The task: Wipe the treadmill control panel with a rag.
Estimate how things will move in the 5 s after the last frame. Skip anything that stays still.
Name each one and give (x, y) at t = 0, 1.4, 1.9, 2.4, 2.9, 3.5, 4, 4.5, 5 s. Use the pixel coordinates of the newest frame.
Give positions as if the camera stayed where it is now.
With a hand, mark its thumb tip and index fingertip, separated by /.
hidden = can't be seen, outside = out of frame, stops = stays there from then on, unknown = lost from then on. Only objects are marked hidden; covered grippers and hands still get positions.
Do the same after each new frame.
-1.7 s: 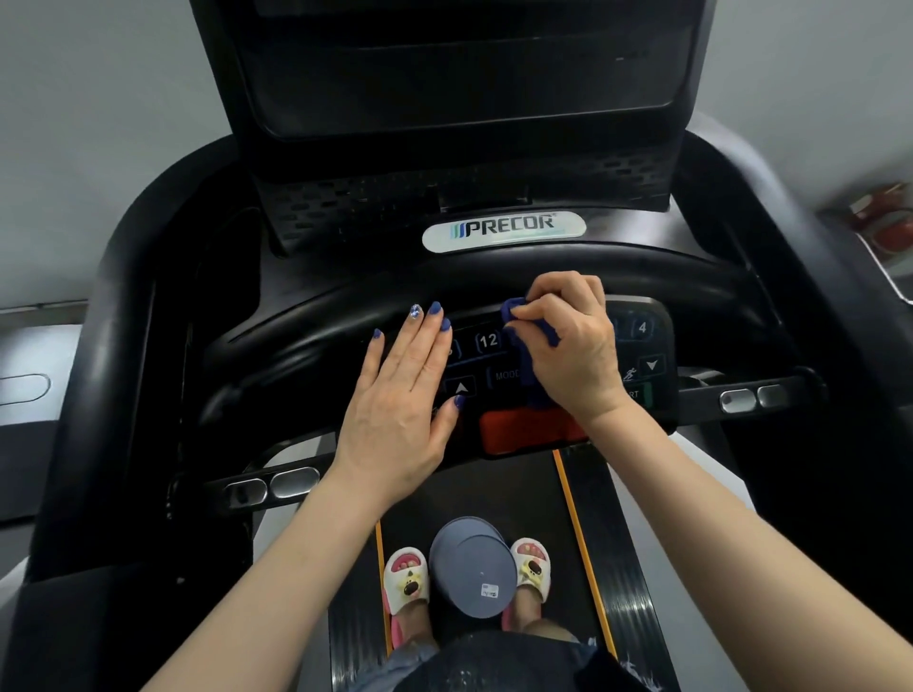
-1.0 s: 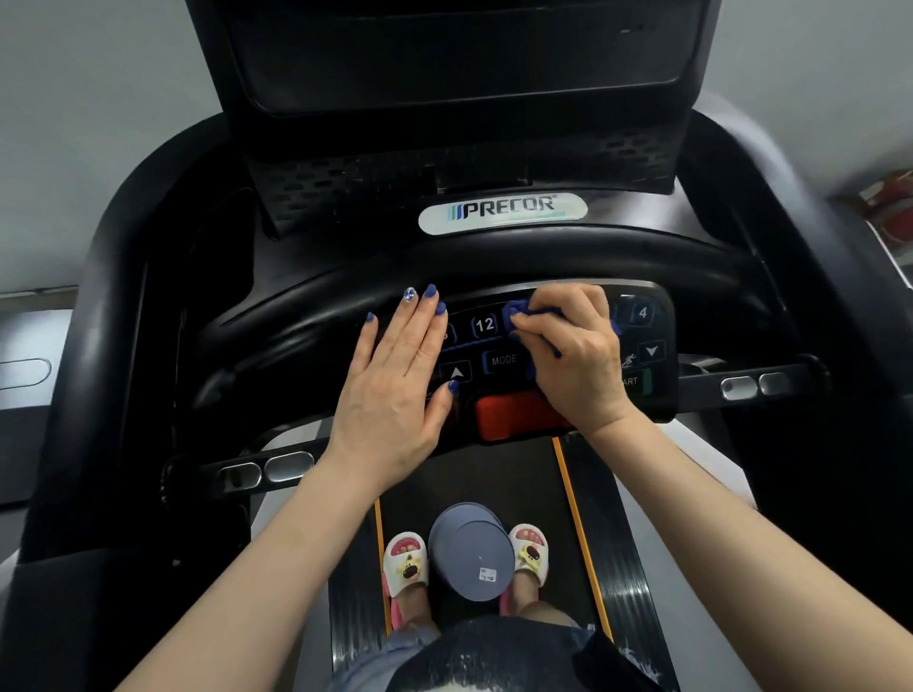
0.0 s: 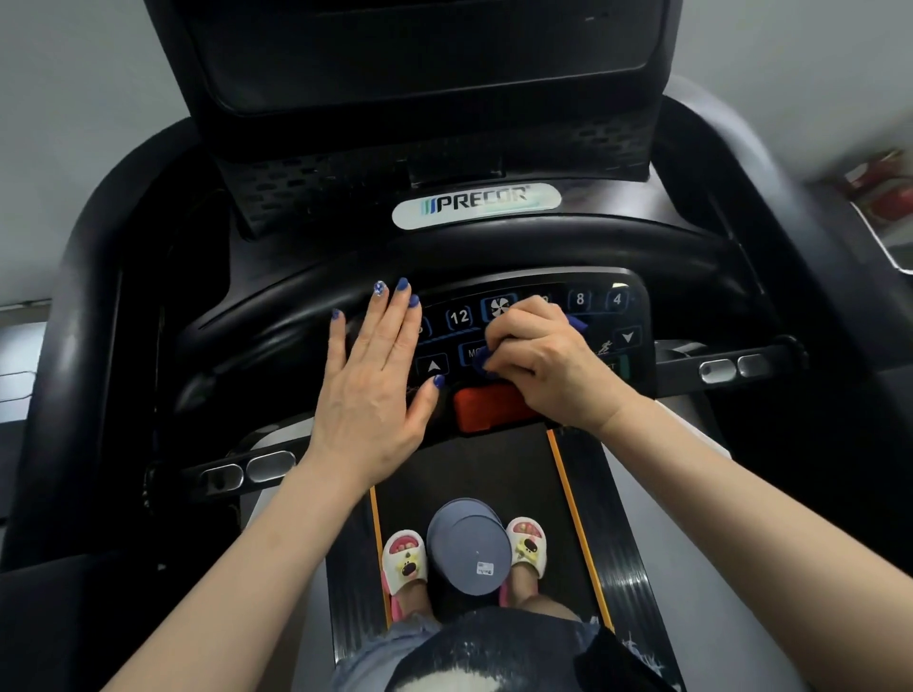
blue rag: (488, 358) (487, 299) (528, 284) (524, 310) (517, 331) (522, 352) (536, 336) (531, 303) (509, 280)
left hand: (432, 370)/(408, 294) (453, 359)/(433, 284) (482, 350)/(460, 270) (480, 351)/(461, 274) (480, 352)/(460, 275) (479, 354)/(459, 275) (504, 346)/(478, 267) (499, 347)/(478, 269) (496, 350)/(478, 271)
right hand: (488, 360)/(491, 370) (481, 282)/(480, 283) (523, 268)/(522, 267) (528, 307)/(532, 314) (520, 334)/(521, 342) (529, 350)/(525, 360) (537, 331)/(540, 330) (539, 297)/(541, 293) (509, 271)/(506, 270)

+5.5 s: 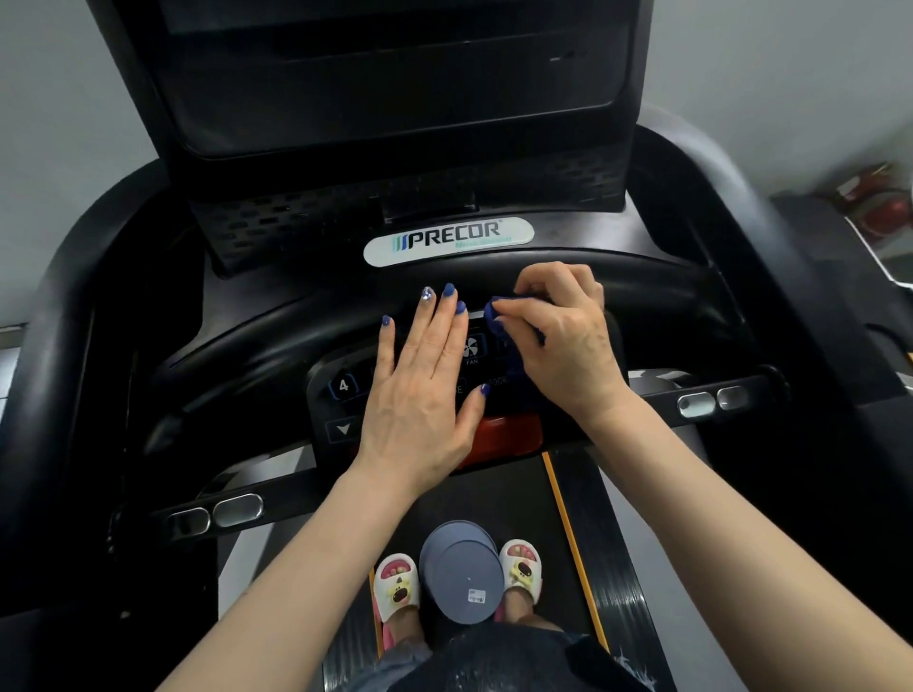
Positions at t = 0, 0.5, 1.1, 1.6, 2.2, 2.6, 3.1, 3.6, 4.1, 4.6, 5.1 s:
blue rag: (504, 328) (522, 323) (522, 347) (523, 370) (529, 379) (530, 345) (537, 353) (544, 392) (551, 416) (565, 442) (559, 405)
left hand: (480, 379)/(455, 301) (477, 381)/(457, 304) (478, 382)/(456, 304) (476, 383)/(458, 305) (477, 383)/(458, 303) (479, 384)/(458, 303) (492, 386)/(478, 306) (491, 387)/(476, 306) (489, 387)/(476, 305) (512, 385)/(496, 299) (516, 380)/(497, 299)
right hand: (501, 308)/(499, 304) (527, 322)/(531, 328) (527, 342)/(531, 349) (529, 368)/(533, 378) (535, 375)/(538, 384) (539, 333)/(542, 342) (545, 350)/(546, 356) (551, 397)/(549, 390) (560, 421)/(556, 417) (582, 431)/(582, 420) (563, 405)/(566, 403)

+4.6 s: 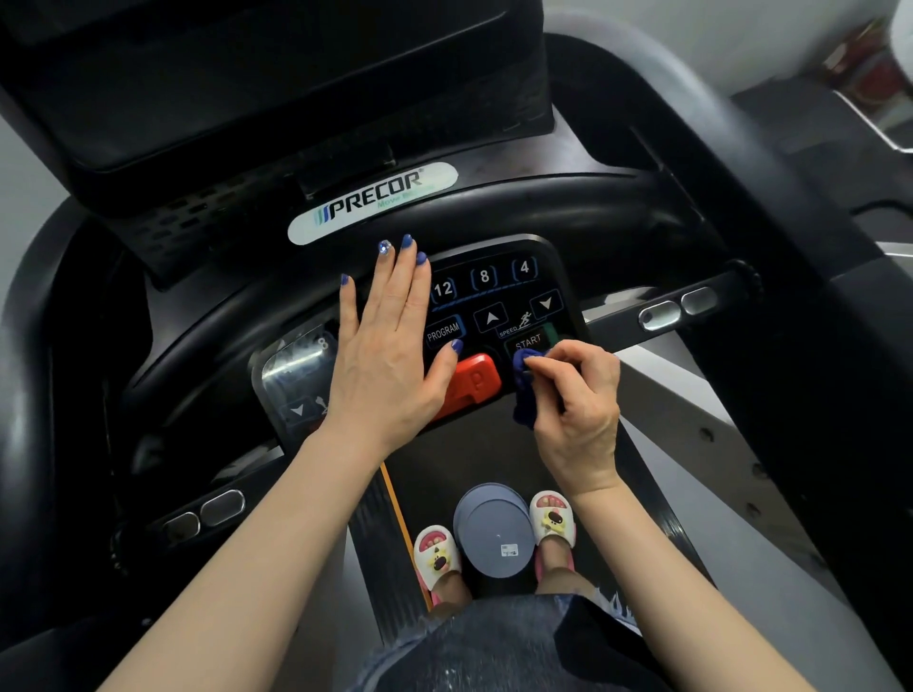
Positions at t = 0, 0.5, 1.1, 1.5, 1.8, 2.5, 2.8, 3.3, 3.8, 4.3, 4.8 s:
blue rag: (525, 380) (511, 344) (483, 310) (475, 296) (462, 275) (460, 259) (482, 256) (489, 274) (500, 292) (518, 320) (520, 360)
right hand: (539, 365)/(538, 354) (515, 343)/(518, 341) (484, 310)/(488, 307) (480, 295)/(482, 296) (464, 277)/(466, 270) (462, 257)/(462, 258) (485, 255)/(487, 252) (496, 271)/(499, 275) (506, 293)/(508, 297) (523, 323)/(524, 324) (524, 363)/(524, 361)

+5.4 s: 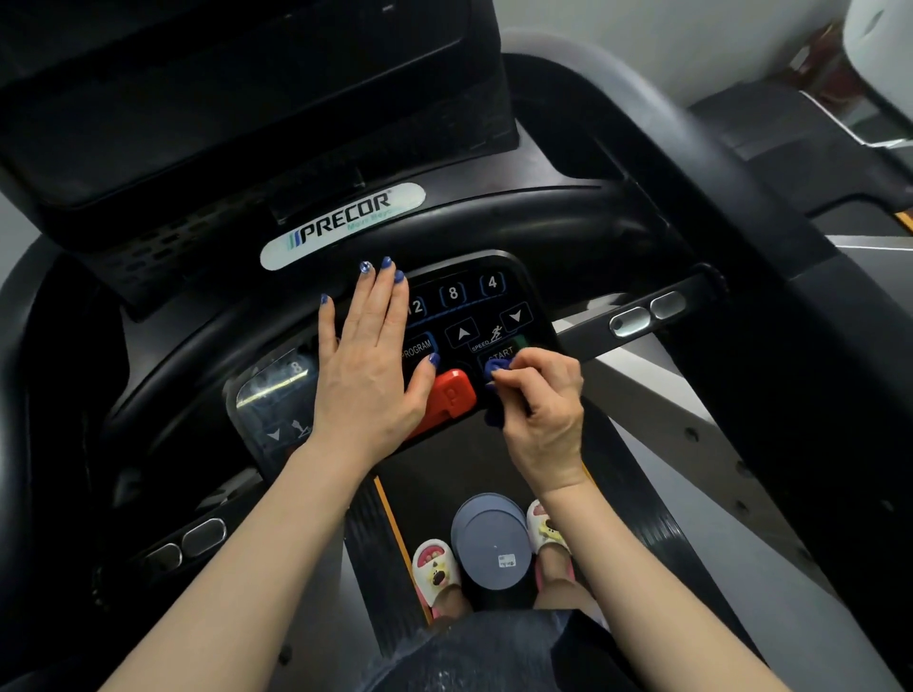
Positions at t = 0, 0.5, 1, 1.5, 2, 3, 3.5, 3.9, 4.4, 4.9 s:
blue rag: (496, 374) (527, 351) (536, 337) (529, 311) (504, 285) (462, 265) (412, 277) (381, 296) (394, 315) (466, 284)
left hand: (429, 350)/(394, 271) (431, 348)/(395, 272) (430, 349)/(395, 271) (430, 347)/(394, 272) (428, 349)/(395, 271) (379, 360)/(331, 288) (373, 368)/(328, 297) (368, 372)/(328, 299) (368, 375)/(329, 299) (365, 379)/(320, 295)
right hand: (501, 374)/(503, 373) (529, 357)/(532, 357) (544, 320)/(548, 322) (532, 312)/(533, 316) (507, 280)/(509, 273) (462, 253)/(458, 249) (409, 265)/(405, 261) (379, 284)/(371, 278) (391, 288)/(370, 280) (473, 265)/(459, 254)

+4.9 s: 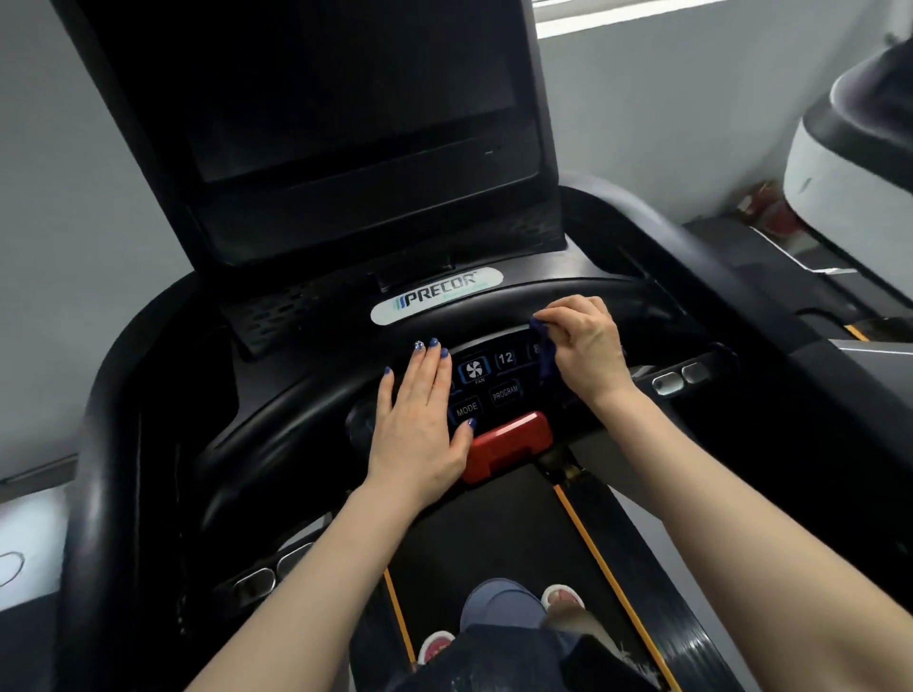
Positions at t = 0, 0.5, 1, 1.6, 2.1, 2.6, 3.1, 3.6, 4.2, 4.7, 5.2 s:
blue rag: (544, 344) (554, 343) (440, 434) (363, 518) (335, 531) (330, 548) (333, 556) (285, 577) (276, 559) (272, 559) (254, 574)
left hand: (471, 412)/(441, 342) (462, 410)/(442, 340) (327, 537)/(305, 472) (251, 616)/(235, 558) (270, 626)/(236, 568) (283, 627)/(234, 570) (288, 651)/(224, 591) (283, 655)/(221, 594) (269, 662)/(222, 592) (174, 667)/(135, 609) (172, 665)/(131, 609)
right hand: (550, 329)/(539, 320) (557, 313)/(538, 310) (446, 429)/(434, 420) (375, 522)/(366, 506) (355, 519)/(338, 518) (339, 540)/(328, 521) (350, 544)/(333, 541) (297, 587)/(288, 569) (281, 564)/(280, 543) (279, 559)/(277, 534) (274, 589)/(263, 570)

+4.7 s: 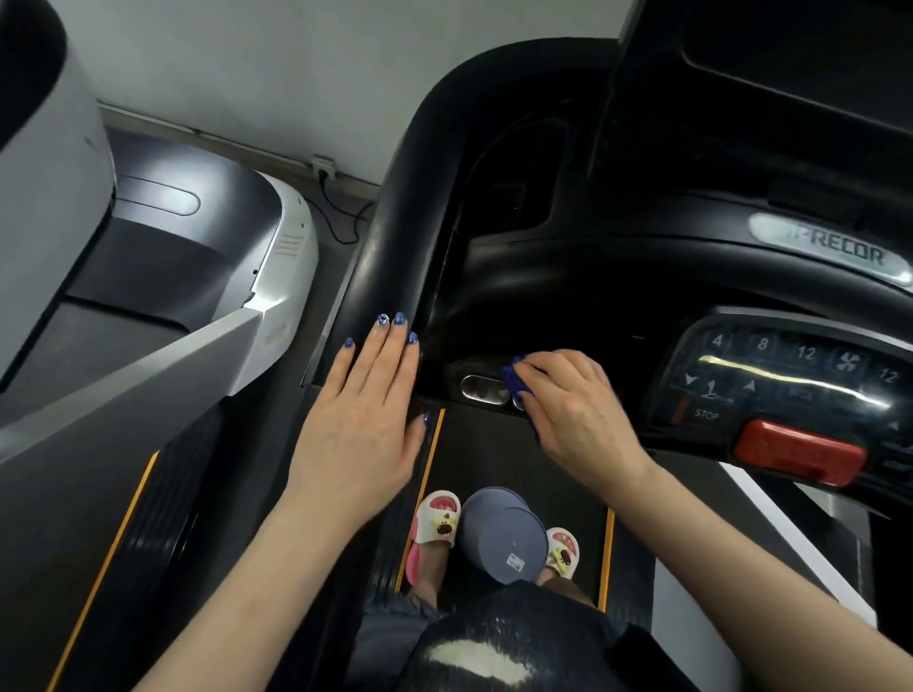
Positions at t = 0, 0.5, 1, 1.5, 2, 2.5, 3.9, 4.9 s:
blue rag: (514, 381) (492, 381) (458, 388) (455, 382) (436, 370) (411, 353) (318, 361) (340, 327)
left hand: (418, 409)/(403, 337) (420, 407)/(402, 335) (415, 405)/(401, 334) (403, 413)/(379, 340) (399, 420)/(381, 343) (351, 432)/(309, 360) (339, 437)/(273, 372) (338, 385)/(289, 327)
right hand: (528, 387)/(524, 362) (507, 407)/(498, 382) (469, 408)/(454, 393) (477, 413)/(453, 389) (456, 402)/(430, 381) (422, 359)/(409, 329) (331, 382)/(304, 364) (349, 321)/(329, 316)

